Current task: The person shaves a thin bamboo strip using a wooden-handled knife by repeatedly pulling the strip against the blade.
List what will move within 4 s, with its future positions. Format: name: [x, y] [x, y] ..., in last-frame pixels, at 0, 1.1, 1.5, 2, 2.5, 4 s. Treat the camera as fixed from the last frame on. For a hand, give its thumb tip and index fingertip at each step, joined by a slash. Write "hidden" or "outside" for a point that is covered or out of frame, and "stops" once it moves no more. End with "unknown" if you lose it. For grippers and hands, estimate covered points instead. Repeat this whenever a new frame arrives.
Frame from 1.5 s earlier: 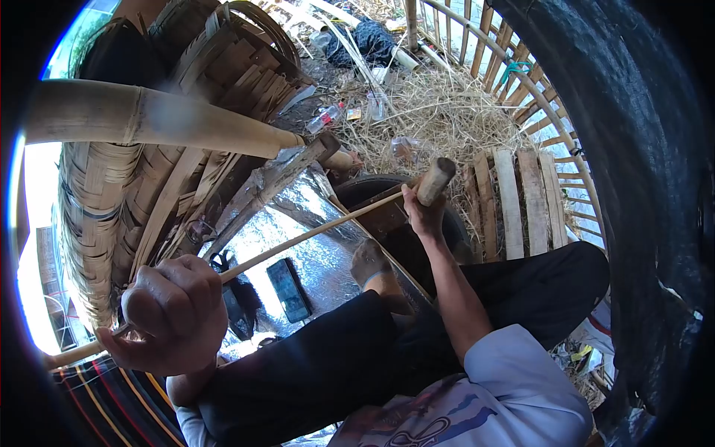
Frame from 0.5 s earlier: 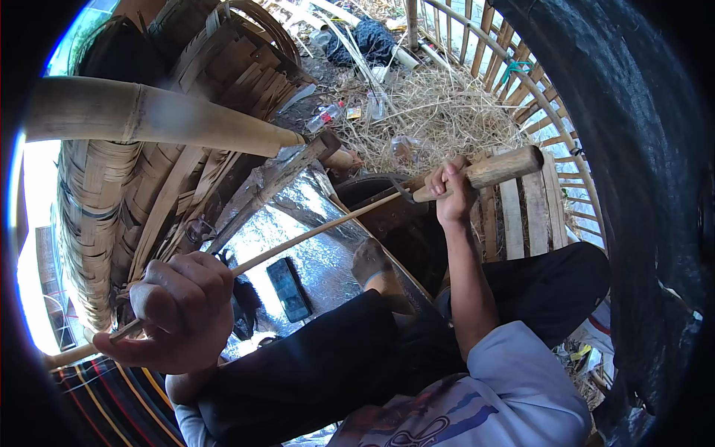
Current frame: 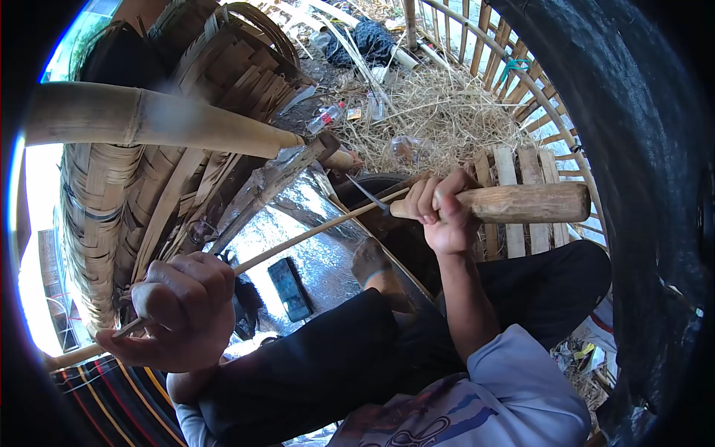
thin bamboo strip: [279, 249] [289, 250] [282, 246] [276, 244] [280, 240] [273, 230]
wooden-handled knife: [475, 205] [449, 176] [448, 172] [453, 163] [437, 150] [421, 162]
left hand: [100, 336]/[179, 328] [101, 338]/[175, 348] [105, 337]/[176, 333] [105, 336]/[174, 330] [107, 325]/[174, 321] [139, 261]/[173, 297]
right hand: [444, 195]/[443, 206] [428, 166]/[433, 179] [428, 162]/[435, 175] [432, 153]/[440, 165] [413, 149]/[422, 159] [396, 164]/[407, 172]

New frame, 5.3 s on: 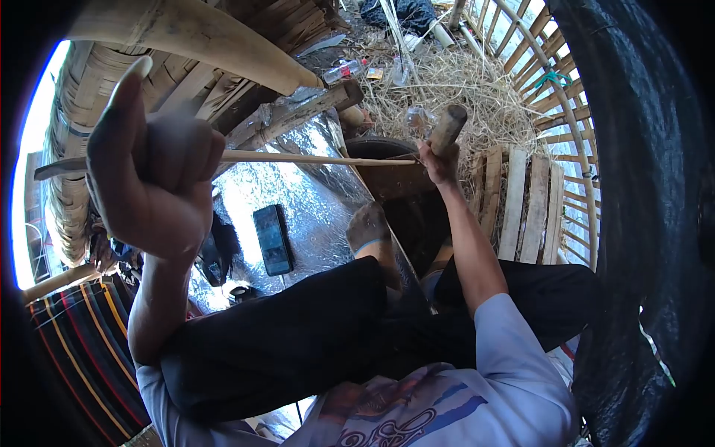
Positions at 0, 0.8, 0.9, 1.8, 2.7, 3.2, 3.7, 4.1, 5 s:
thin bamboo strip: [263, 156] [253, 163] [253, 162] [268, 163] [261, 162] [252, 175] [243, 180] [232, 190] [230, 192]
wooden-handled knife: [440, 143] [451, 140] [450, 148] [468, 135] [444, 158] [440, 154] [443, 154] [438, 160] [434, 170]
left hand: [111, 138]/[131, 51] [103, 125]/[131, 44] [103, 125]/[131, 39] [114, 127]/[141, 115] [114, 143]/[133, 73] [124, 158]/[141, 90] [115, 171]/[132, 83] [114, 151]/[147, 85] [125, 130]/[162, 106]
right hand: [423, 141]/[430, 149] [433, 132]/[441, 141] [430, 141]/[434, 153] [442, 126]/[448, 135] [425, 150]/[429, 159] [434, 115]/[439, 118] [448, 121]/[450, 136] [458, 130]/[447, 142] [439, 153]/[437, 164]

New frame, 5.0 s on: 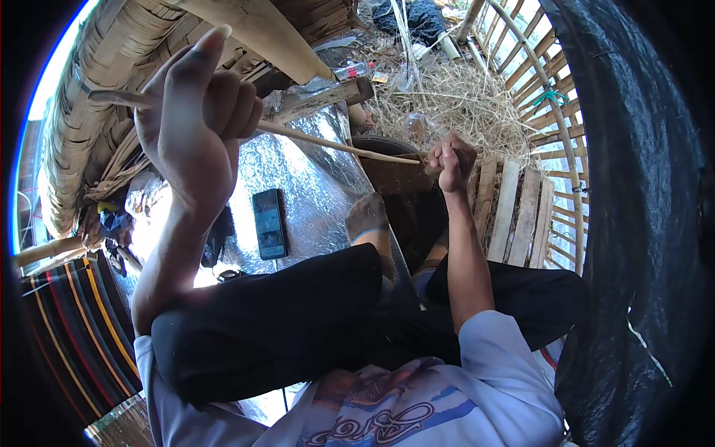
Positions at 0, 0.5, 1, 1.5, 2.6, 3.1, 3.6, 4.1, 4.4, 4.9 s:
thin bamboo strip: [284, 131] [293, 141] [297, 139] [299, 136] [296, 137] [300, 134] [333, 144] [358, 153] [348, 141] [304, 159]
wooden-handled knife: [440, 163] [484, 165] [452, 181] [446, 179] [455, 175] [449, 178] [456, 178] [471, 168] [475, 172] [479, 193]
left hand: [197, 50]/[238, 41] [203, 58]/[229, 77] [194, 62]/[225, 39] [180, 74]/[221, 38] [176, 79]/[204, 52] [175, 70]/[217, 51] [104, 155]/[184, 194] [186, 276]/[213, 251] [179, 226]/[216, 236] [148, 175]/[190, 217]
right hand: [446, 147]/[442, 159] [548, 169]/[528, 168] [484, 172]/[469, 175] [464, 167]/[456, 175] [491, 170]/[475, 172] [476, 166]/[462, 173] [474, 164]/[464, 171] [543, 189]/[507, 185] [559, 220]/[515, 205] [570, 222]/[521, 207]

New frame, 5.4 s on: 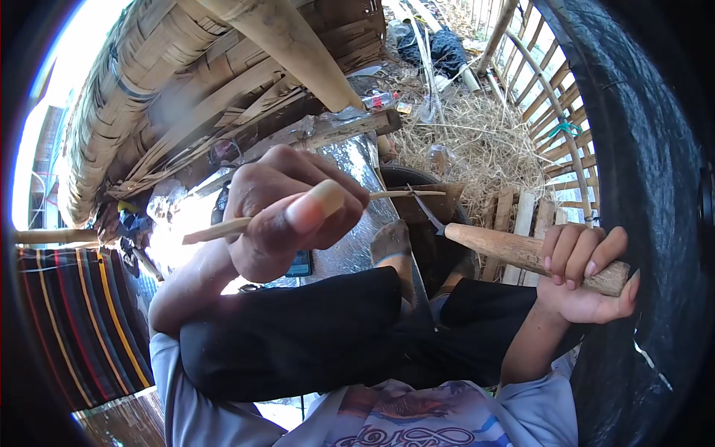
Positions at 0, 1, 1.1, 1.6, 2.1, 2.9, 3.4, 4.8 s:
thin bamboo strip: [374, 194] [346, 182] [341, 184] [326, 186] [340, 190] [360, 175] [371, 173] [400, 123]
wooden-handled knife: [508, 249] [479, 254] [472, 247] [470, 242] [474, 245] [486, 230] [475, 209] [582, 273]
left hand: [304, 205]/[293, 236] [265, 167]/[271, 218] [261, 162]/[266, 218] [258, 164]/[255, 215] [275, 166]/[268, 214] [265, 165]/[258, 216] [286, 179]/[268, 225] outside
right hand: [642, 285]/[597, 266] [616, 358]/[579, 314] [600, 343]/[557, 297] [604, 317]/[562, 279] [583, 325]/[547, 283] [585, 296]/[542, 263] [522, 229]/[498, 223] [678, 330]/[658, 314]

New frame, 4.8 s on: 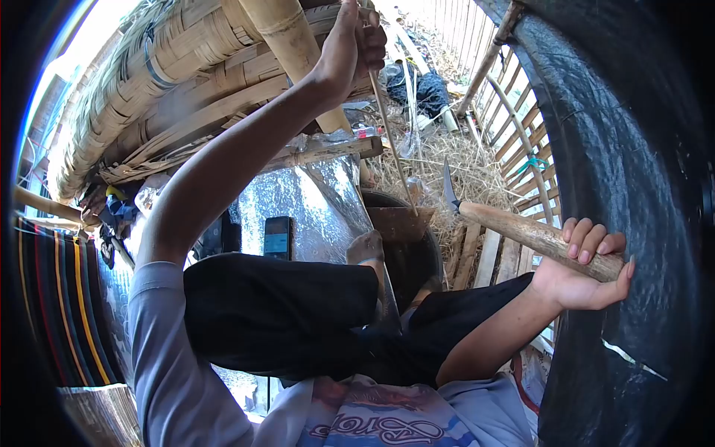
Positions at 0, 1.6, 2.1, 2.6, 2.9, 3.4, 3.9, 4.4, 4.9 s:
thin bamboo strip: [385, 123] hidden [241, 87] [242, 104] [243, 115] [205, 244] [193, 242] [271, 135] [316, 132]
wooden-handled knife: [525, 231] hidden [450, 262] [460, 270] [465, 274] [481, 365] [480, 349] [459, 257] [468, 249]

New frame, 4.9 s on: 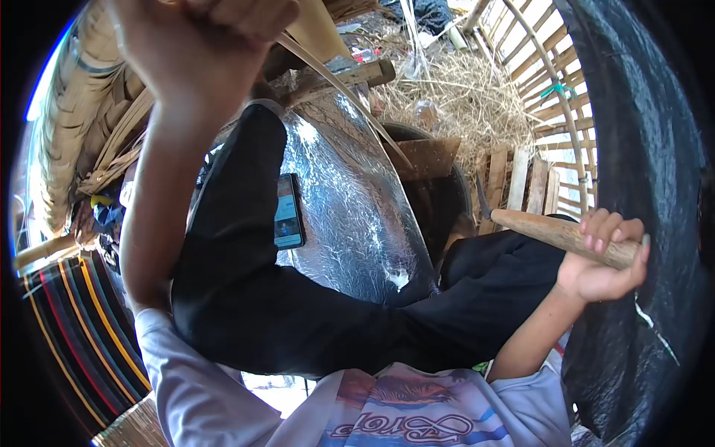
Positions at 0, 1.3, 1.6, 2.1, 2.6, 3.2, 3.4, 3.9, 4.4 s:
thin bamboo strip: [318, 67] [267, 115] [267, 104] [273, 100] [278, 110] [275, 117] [280, 112] [271, 106] [265, 110]
wooden-handled knife: [550, 231] [444, 178] [439, 178] [456, 179] [448, 184] [440, 191] [438, 190] [438, 183] [438, 189]
right hand: [648, 246]/[620, 240] [491, 154]/[486, 166] [466, 157]/[464, 168] [505, 158]/[498, 168] [474, 157]/[471, 169] [464, 159]/[461, 169] [460, 159]/[460, 171] stops

